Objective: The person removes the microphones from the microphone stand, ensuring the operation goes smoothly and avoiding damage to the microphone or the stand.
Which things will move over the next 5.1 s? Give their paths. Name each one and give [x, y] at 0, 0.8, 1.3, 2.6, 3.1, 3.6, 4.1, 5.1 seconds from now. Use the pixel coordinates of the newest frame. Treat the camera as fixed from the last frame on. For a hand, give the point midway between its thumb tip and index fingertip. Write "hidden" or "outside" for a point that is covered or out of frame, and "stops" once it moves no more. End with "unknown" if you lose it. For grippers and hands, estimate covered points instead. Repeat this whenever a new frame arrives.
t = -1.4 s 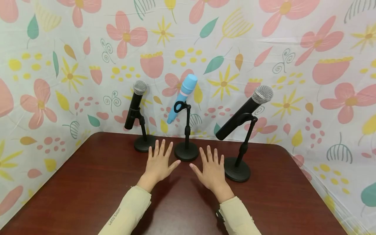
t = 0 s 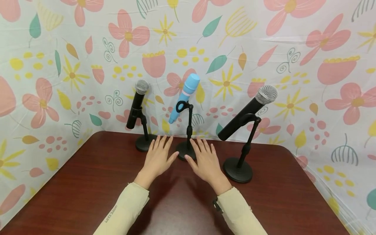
left hand: [181, 145] [174, 138] [168, 133] [145, 113] [141, 105] [142, 102] [142, 106] [145, 107]
right hand: [194, 148] [183, 139] [178, 133] [162, 129] [157, 127] [155, 128] [153, 130] [152, 131]

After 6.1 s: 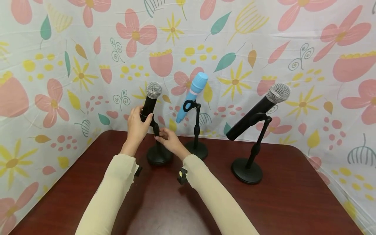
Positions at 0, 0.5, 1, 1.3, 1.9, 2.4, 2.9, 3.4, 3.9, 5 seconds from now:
black microphone with silver mesh head: [148, 108] [149, 110] [157, 114] [163, 117] [161, 120] [163, 121] [162, 122] [160, 123] [157, 122] [152, 123]
short black microphone stand with clamp: [157, 136] [160, 139] [166, 144] [169, 147] [168, 150] [171, 151] [172, 151] stops
left hand: [155, 110] [156, 113] [163, 117] [168, 119] [168, 124] [170, 125] [170, 125] [169, 125] [166, 124] [160, 125]
right hand: [163, 134] [165, 138] [171, 143] [175, 146] [174, 150] [175, 151] [177, 152] stops

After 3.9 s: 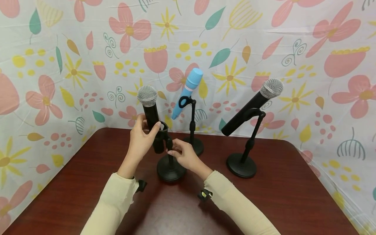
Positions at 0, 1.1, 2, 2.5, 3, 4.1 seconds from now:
black microphone with silver mesh head: [152, 118] [148, 120] [144, 128] [143, 131] [142, 134] [146, 158]
short black microphone stand with clamp: [170, 148] [169, 149] [171, 141] [167, 139] [163, 137] [164, 136]
left hand: [162, 120] [156, 121] [152, 130] [151, 132] [150, 134] [153, 152]
right hand: [173, 149] [173, 150] [174, 142] [170, 139] [167, 139] [168, 136]

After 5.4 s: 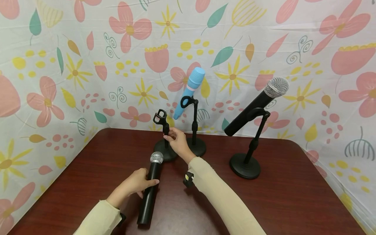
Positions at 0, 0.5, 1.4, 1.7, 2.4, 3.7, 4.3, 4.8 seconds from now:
short black microphone stand with clamp: [166, 134] [166, 134] [165, 133] [164, 133] [163, 134] [168, 147] stops
left hand: [161, 182] [161, 185] [161, 183] [161, 182] [161, 181] [162, 162] [170, 148] [174, 135]
right hand: [170, 133] [171, 132] [170, 131] [169, 131] [169, 132] [176, 135] [193, 126] [205, 122]

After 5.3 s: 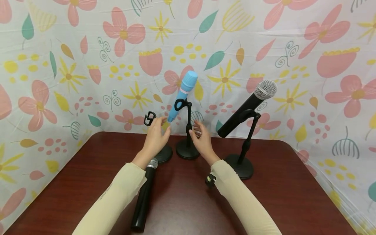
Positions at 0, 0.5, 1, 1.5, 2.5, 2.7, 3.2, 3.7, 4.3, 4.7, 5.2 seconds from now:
light blue toy microphone: [182, 96] [182, 96] [182, 96] [182, 97] [175, 102] [174, 102] [175, 104] [174, 105] [171, 106] [168, 108] [168, 118]
tall black microphone stand with looped clip: [189, 128] [189, 128] [189, 128] [189, 129] [185, 134] [185, 135] [186, 136] [187, 137] [187, 137] [190, 135] [191, 133]
left hand: [175, 122] [181, 110] [183, 103] [185, 101] [183, 100] [183, 101] [184, 102] [183, 103] [180, 103] [176, 103] [175, 111]
right hand: [198, 125] [194, 125] [194, 125] [194, 126] [190, 134] [190, 135] [190, 136] [191, 136] [192, 136] [194, 136] [196, 133]

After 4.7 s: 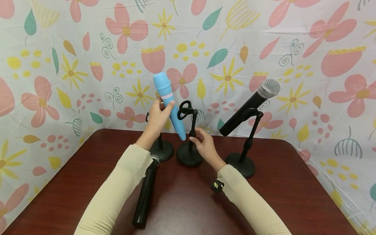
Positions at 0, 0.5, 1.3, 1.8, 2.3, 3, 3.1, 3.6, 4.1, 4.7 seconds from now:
light blue toy microphone: [170, 106] [170, 116] [173, 138] [172, 149] [172, 160] [170, 173] [170, 175] [169, 183] [168, 189] [167, 192]
left hand: [178, 101] [178, 110] [179, 128] [178, 138] [179, 149] [179, 161] [178, 162] [177, 168] [177, 174] [177, 178]
right hand: [196, 134] [198, 132] [199, 127] [199, 127] [197, 127] [196, 128] stops

